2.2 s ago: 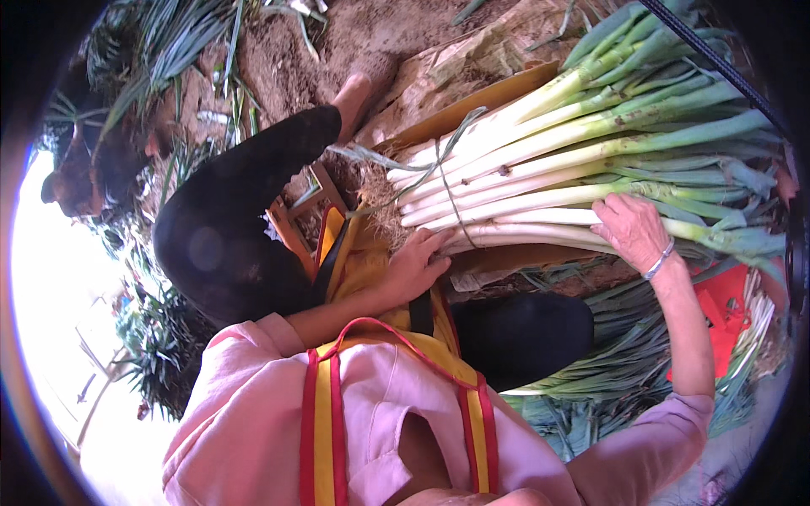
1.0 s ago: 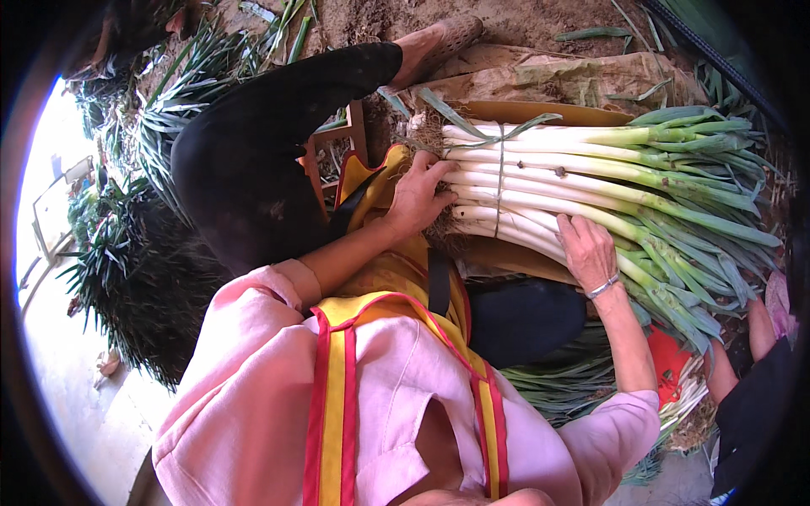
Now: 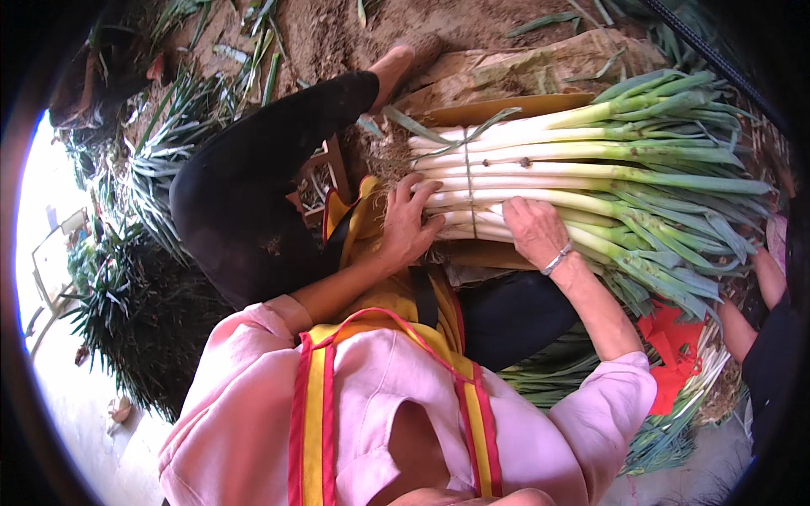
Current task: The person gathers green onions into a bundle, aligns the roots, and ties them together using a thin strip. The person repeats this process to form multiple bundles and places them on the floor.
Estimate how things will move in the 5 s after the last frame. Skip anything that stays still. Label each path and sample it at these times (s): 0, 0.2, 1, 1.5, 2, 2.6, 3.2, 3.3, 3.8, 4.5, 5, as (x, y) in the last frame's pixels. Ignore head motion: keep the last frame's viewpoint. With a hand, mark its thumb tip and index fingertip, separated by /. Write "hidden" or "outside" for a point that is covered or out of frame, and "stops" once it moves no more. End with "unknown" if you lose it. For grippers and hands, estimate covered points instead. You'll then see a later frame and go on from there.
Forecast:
large bundle of green onions: (589, 181) (600, 194) (647, 211) (646, 202) (625, 175) (606, 189) (616, 99) (614, 102) (636, 142) (655, 164) (652, 186)
left hand: (439, 217)/(435, 185) (433, 212)/(430, 179) (610, 205)/(636, 198) (611, 201)/(633, 190) (574, 250)/(609, 211) (588, 266)/(616, 236) (605, 150)/(582, 130) (604, 142)/(579, 131) (633, 163)/(612, 133) (644, 145)/(625, 143) (632, 143)/(618, 148)
right hand: (520, 219)/(512, 214) (517, 219)/(509, 210) (615, 256)/(615, 248) (633, 220)/(647, 193) (689, 254)/(687, 233) (680, 291)/(683, 273) (670, 100)/(660, 83) (647, 94)/(640, 79) (659, 167)/(653, 141) (637, 126)/(638, 127) (648, 146)/(646, 149)

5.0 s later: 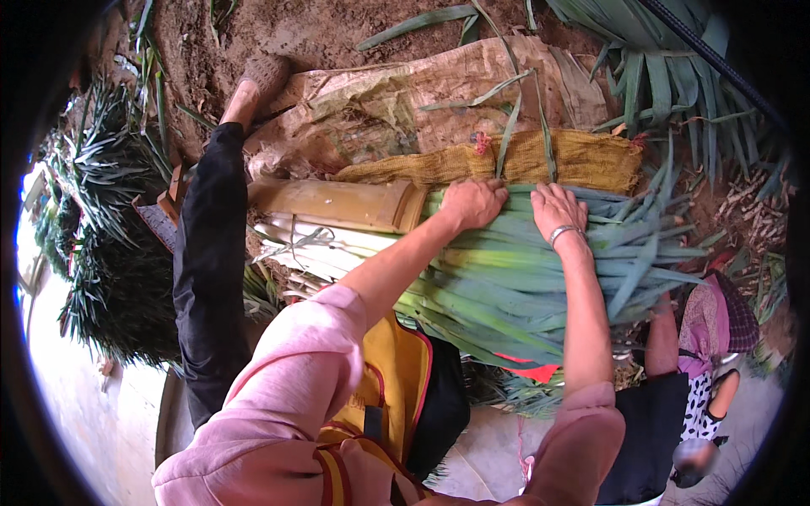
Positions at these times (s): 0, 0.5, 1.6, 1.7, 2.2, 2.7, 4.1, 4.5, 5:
large bundle of green onions: (487, 263) (484, 265) (487, 247) (487, 247) (510, 259) (528, 253) (457, 202) (481, 240) (485, 274)
thin green tying strip: (509, 130) (510, 129) (537, 307) (544, 305) (566, 273) (606, 277) hidden hidden hidden
left hand: (507, 190)/(499, 180) (515, 148)/(497, 151) (535, 303)/(528, 299) (535, 294)/(525, 292) (552, 267)/(539, 256) (593, 274)/(584, 261) (448, 302)/(452, 303) (433, 325)/(441, 326) (533, 329)/(539, 333)
right hand: (536, 193)/(542, 185) (538, 193)/(535, 198) (643, 195)/(657, 174) (669, 257)/(678, 234) (498, 363)/(507, 351) (558, 291)/(564, 269) (418, 273)/(415, 258) (430, 286)/(435, 280) (453, 310)/(455, 306)

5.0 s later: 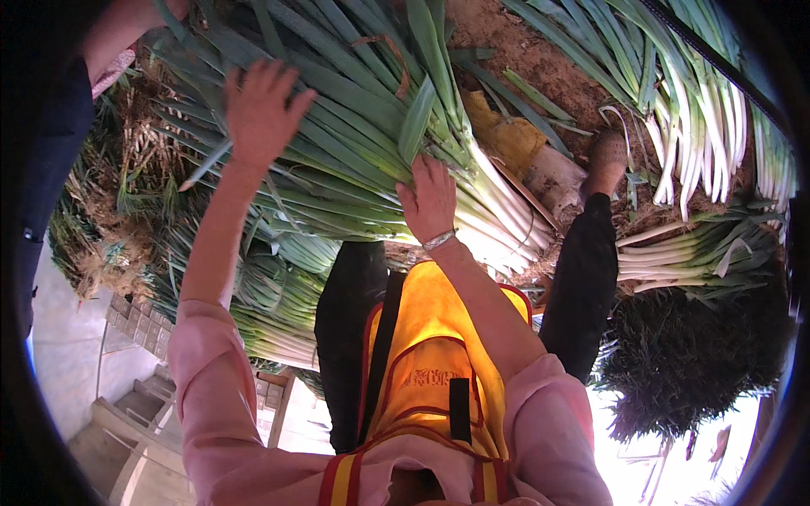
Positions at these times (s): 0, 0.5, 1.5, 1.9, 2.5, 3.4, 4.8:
large bundle of green onions: (380, 145) (370, 144) (364, 154) (359, 144) (354, 139) (349, 159) (341, 163)
left hand: (304, 91)/(290, 69) (396, 100)/(384, 91) (368, 103)/(355, 98) (351, 109)/(351, 99) (322, 58)/(320, 57) (380, 96)/(368, 96) (361, 77)/(359, 72)
right hand: (400, 186)/(415, 153) (395, 172)/(397, 147) (400, 128)/(418, 105) (385, 125)/(398, 106) (398, 135)/(410, 118) (379, 157)/(399, 132) (396, 132)/(405, 124)

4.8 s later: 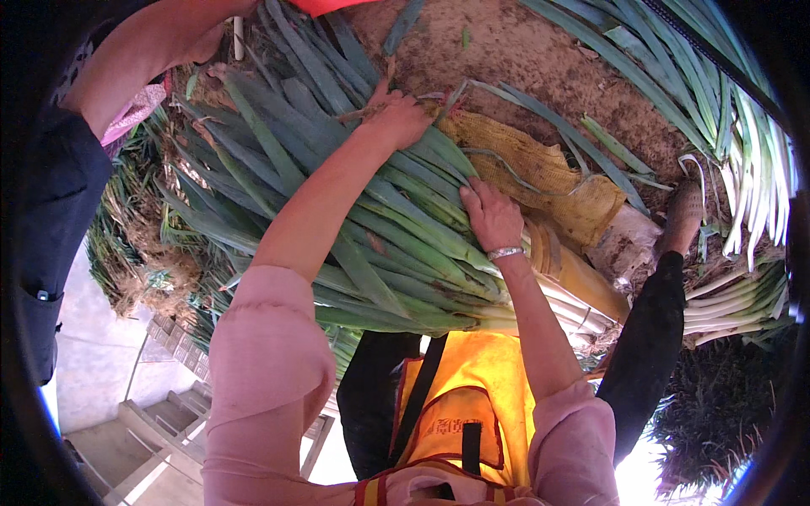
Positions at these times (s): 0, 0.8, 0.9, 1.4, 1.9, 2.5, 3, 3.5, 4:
large bundle of green onions: (399, 221) (393, 230) (393, 229) (389, 231) (390, 231) (387, 244) (389, 252) (386, 247) (369, 244)
thin green tying strip: (506, 168) (506, 168) (506, 168) (506, 168) (506, 168) (482, 156) (437, 129) (430, 65) (406, 64)
thin green tying strip: (478, 86) (478, 87) (483, 88) (485, 61) (477, 51) (422, 241) (384, 279) hidden hidden
left hand: (418, 125)/(414, 119) (398, 140)/(394, 143) (400, 140)/(392, 142) (400, 147)/(392, 149) (407, 143)/(403, 136) (399, 158)/(395, 151) (389, 176)/(387, 167) (402, 170)/(389, 162) (402, 166)/(393, 161)
right hand: (462, 194)/(471, 182) (452, 109)/(456, 107) (437, 87)/(434, 97) (428, 76)/(429, 93) (417, 103)/(420, 108) (492, 163)/(495, 159) (449, 122)/(448, 118) (421, 144)/(420, 142) outside

